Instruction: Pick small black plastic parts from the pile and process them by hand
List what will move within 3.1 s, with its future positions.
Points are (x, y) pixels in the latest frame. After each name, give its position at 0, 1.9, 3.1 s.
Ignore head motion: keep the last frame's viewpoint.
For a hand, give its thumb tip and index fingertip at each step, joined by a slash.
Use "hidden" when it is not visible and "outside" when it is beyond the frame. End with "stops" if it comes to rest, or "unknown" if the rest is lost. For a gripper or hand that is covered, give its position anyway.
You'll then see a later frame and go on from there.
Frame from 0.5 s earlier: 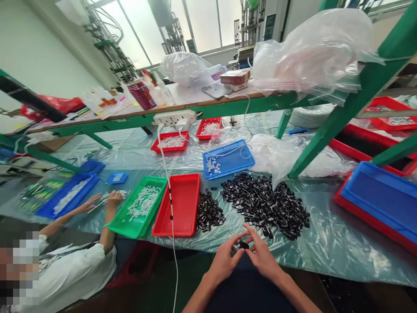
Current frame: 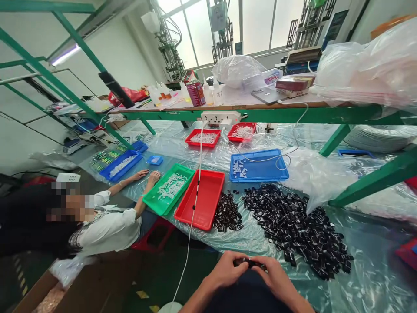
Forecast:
small black plastic parts: (248, 263) (245, 252) (241, 251)
left hand: (246, 264)/(253, 264) (240, 251)/(242, 262) (235, 246)/(234, 260)
right hand: (253, 266)/(247, 261) (253, 255)/(244, 250) (245, 256)/(240, 250)

